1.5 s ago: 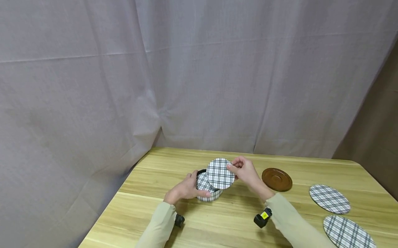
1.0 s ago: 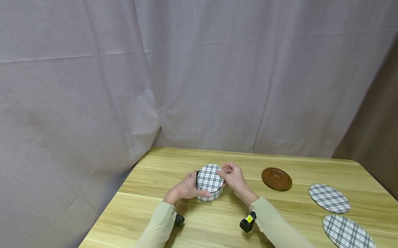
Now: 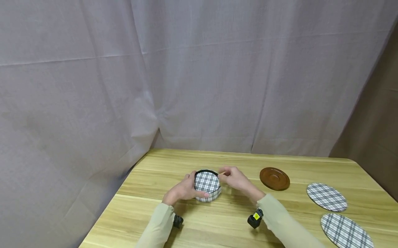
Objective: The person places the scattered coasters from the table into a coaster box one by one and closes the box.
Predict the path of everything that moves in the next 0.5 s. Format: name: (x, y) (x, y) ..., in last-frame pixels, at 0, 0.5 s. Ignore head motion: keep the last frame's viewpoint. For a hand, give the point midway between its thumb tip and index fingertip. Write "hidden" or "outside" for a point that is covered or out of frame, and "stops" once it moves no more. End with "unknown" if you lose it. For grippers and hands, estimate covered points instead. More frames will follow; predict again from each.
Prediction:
right hand: (225, 173) (238, 177)

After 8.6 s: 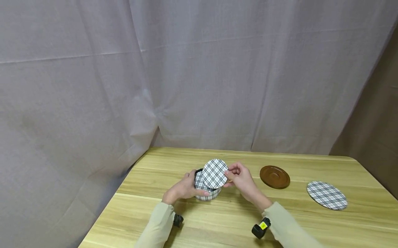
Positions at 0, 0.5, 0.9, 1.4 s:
round plaid coaster: (215, 174) (207, 177) (207, 180) (207, 180)
right hand: (232, 170) (224, 175) (227, 176) (246, 172)

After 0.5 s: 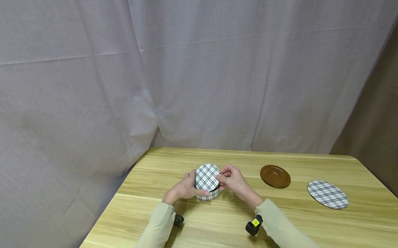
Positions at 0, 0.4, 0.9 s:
right hand: (224, 175) (228, 176) (247, 172)

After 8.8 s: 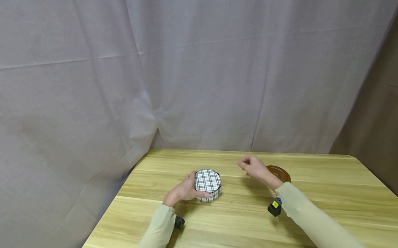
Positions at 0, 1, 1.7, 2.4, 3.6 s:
round brown wooden lid: (279, 174) (279, 174) (275, 177) (271, 173) (239, 170)
right hand: (245, 164) (283, 167) (287, 173) (283, 163) (255, 161)

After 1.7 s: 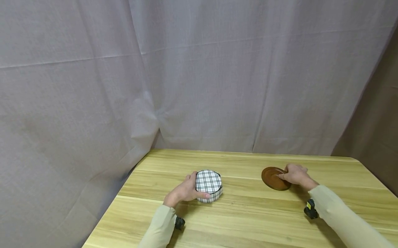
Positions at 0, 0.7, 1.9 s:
round brown wooden lid: (276, 178) (272, 175) (240, 171)
right hand: (289, 175) (284, 165) (256, 162)

